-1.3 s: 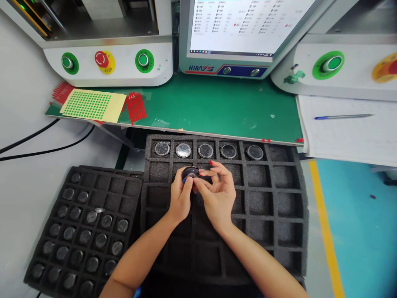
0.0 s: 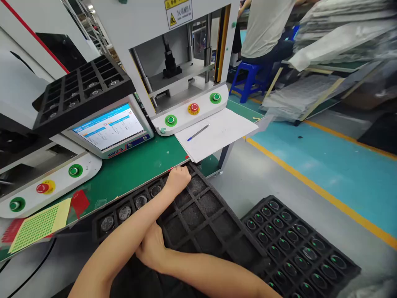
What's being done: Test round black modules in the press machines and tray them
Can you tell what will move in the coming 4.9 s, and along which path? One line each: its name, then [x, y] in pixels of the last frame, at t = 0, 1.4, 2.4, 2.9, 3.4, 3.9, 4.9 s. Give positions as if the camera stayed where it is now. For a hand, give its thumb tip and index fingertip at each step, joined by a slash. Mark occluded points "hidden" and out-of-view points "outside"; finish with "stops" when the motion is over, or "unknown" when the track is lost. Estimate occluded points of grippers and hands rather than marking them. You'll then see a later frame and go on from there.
round black watch module: outside outside outside outside outside [131, 297] [114, 288]
clear film with blue tab: hidden hidden outside outside outside [115, 295] [140, 248]
left hand: [193, 174]/[189, 171] outside outside outside/[119, 277] outside/[132, 272] outside/[137, 270] [108, 282]/[125, 267]
right hand: [136, 241]/[131, 222] [137, 243]/[145, 241] [139, 251]/[140, 245] [128, 284]/[117, 275] [130, 286]/[117, 281] [135, 285]/outside [143, 234]/[143, 226]

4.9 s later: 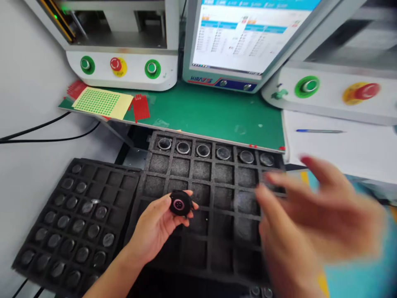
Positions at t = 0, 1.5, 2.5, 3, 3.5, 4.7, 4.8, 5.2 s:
round black watch module: [181, 204] [194, 246] [197, 263] [194, 260] [199, 244] [201, 243] [200, 244] [197, 239]
clear film with blue tab: [248, 201] [221, 129] stops
left hand: [176, 195]/[192, 194] [208, 280]/[200, 225] outside/[205, 236] outside/[205, 235] [205, 275]/[206, 218] [210, 274]/[208, 219] [207, 271]/[207, 220] [204, 276]/[208, 213]
right hand: [245, 187]/[281, 186] [207, 245]/[210, 198] [213, 225]/[247, 214] [212, 224]/[246, 206] [214, 236]/[238, 211] [204, 252]/[217, 210] [203, 252]/[216, 209] [221, 232]/[217, 197]

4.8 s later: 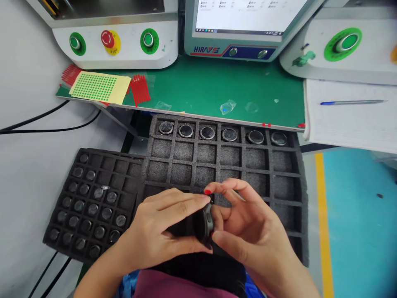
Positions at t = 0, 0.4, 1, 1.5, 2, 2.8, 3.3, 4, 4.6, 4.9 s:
round black watch module: [205, 224] [202, 220] [197, 212] [209, 217] [211, 215] [221, 235] [228, 230] [250, 223] [219, 213] [213, 211]
left hand: [213, 250]/[213, 201] [210, 255]/[214, 195] [200, 205]/[209, 217] [217, 226]/[223, 227] [216, 224]/[227, 225] [222, 236]/[231, 247] [231, 242]/[239, 232] [248, 229]/[252, 226] [208, 187]/[222, 215] [197, 183]/[219, 211]
right hand: [209, 233]/[222, 190] [228, 213]/[223, 178] [217, 203]/[219, 189] [213, 212]/[223, 197] [237, 207]/[230, 199] [239, 223]/[233, 202] [225, 226]/[236, 213] [265, 220]/[256, 201] [273, 184]/[273, 176] [201, 162]/[208, 162]

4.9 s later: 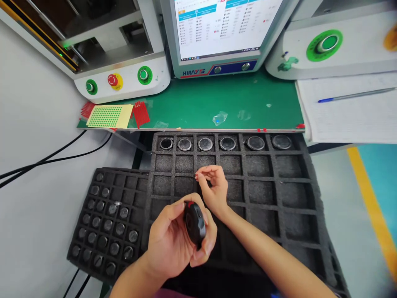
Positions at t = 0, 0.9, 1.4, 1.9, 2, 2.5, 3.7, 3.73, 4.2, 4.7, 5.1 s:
round black watch module: [195, 223] [195, 96] [193, 107] stops
round black watch module: [105, 192] hidden hidden [103, 192] [103, 193] [136, 193] [177, 211] [176, 210] [165, 212] [164, 212] [166, 215]
clear film with blue tab: hidden hidden hidden hidden hidden [130, 193] [176, 211] [177, 211] [186, 208] stops
left hand: [184, 198]/[200, 224] [195, 100]/[195, 98] [118, 134]/[120, 128] [109, 188]/[106, 187] [108, 187]/[105, 186] [122, 190]/[137, 180] [178, 202]/[194, 200] [177, 201]/[193, 200] [196, 215]/[189, 212] [190, 207]/[190, 218] [188, 212]/[187, 222]
right hand: [199, 175]/[205, 175] [197, 174]/[200, 174] [198, 177]/[202, 176] [192, 179]/[203, 178] [191, 179]/[203, 178] [196, 180]/[202, 177] [201, 208]/[216, 201] [203, 207]/[219, 202] [208, 198]/[228, 190] [204, 199]/[224, 187] [209, 200]/[228, 189]

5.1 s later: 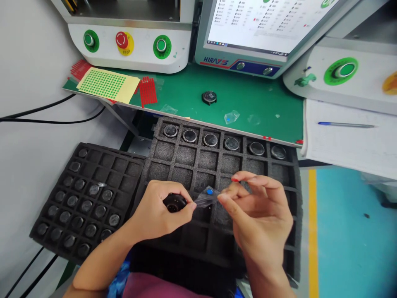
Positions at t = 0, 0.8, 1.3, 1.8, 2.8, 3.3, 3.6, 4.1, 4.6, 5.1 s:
round black watch module: [174, 204] [187, 200] [189, 198] [189, 196] [204, 195] [219, 213] [224, 216] [218, 233] [225, 236] [226, 238]
clear film with blue tab: [207, 197] [230, 194] [225, 196] [235, 186] [260, 94] [265, 97] stops
left hand: [194, 203]/[191, 213] [216, 206]/[216, 201] [213, 205]/[209, 210] [214, 200]/[210, 197] [202, 191]/[217, 185] [221, 213]/[223, 213] [229, 243]/[222, 203] [223, 271]/[225, 208] [231, 264]/[240, 215] [235, 274]/[238, 217]
right hand: [221, 194]/[249, 185] [228, 195]/[249, 181] [223, 200]/[254, 187] [237, 184]/[267, 174] [260, 90]/[279, 70] [239, 207]/[275, 189] [234, 210]/[258, 183] [232, 214]/[235, 181] [237, 198]/[264, 191] [233, 201]/[277, 181]

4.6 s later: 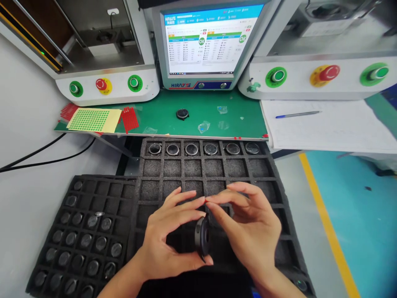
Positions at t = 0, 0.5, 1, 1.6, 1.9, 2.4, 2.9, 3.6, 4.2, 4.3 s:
round black watch module: [202, 237] [202, 238] [203, 241] [206, 229] [206, 232] [201, 226] [191, 216] [196, 222] [203, 223] [201, 225]
left hand: [213, 263]/[208, 215] [215, 270]/[207, 216] [214, 275]/[206, 214] [217, 253]/[210, 211] [216, 255]/[210, 212] [212, 258]/[211, 204] [191, 207]/[199, 216] [201, 228]/[212, 215] [207, 231]/[217, 219] [202, 221]/[212, 223]
right hand: [209, 201]/[226, 190] [205, 204]/[232, 179] [213, 204]/[232, 196] [211, 242]/[224, 220] [207, 251]/[220, 219] [211, 223]/[208, 207] [205, 207]/[199, 197] [197, 213]/[189, 209] [207, 206]/[200, 213] [212, 207]/[198, 207]

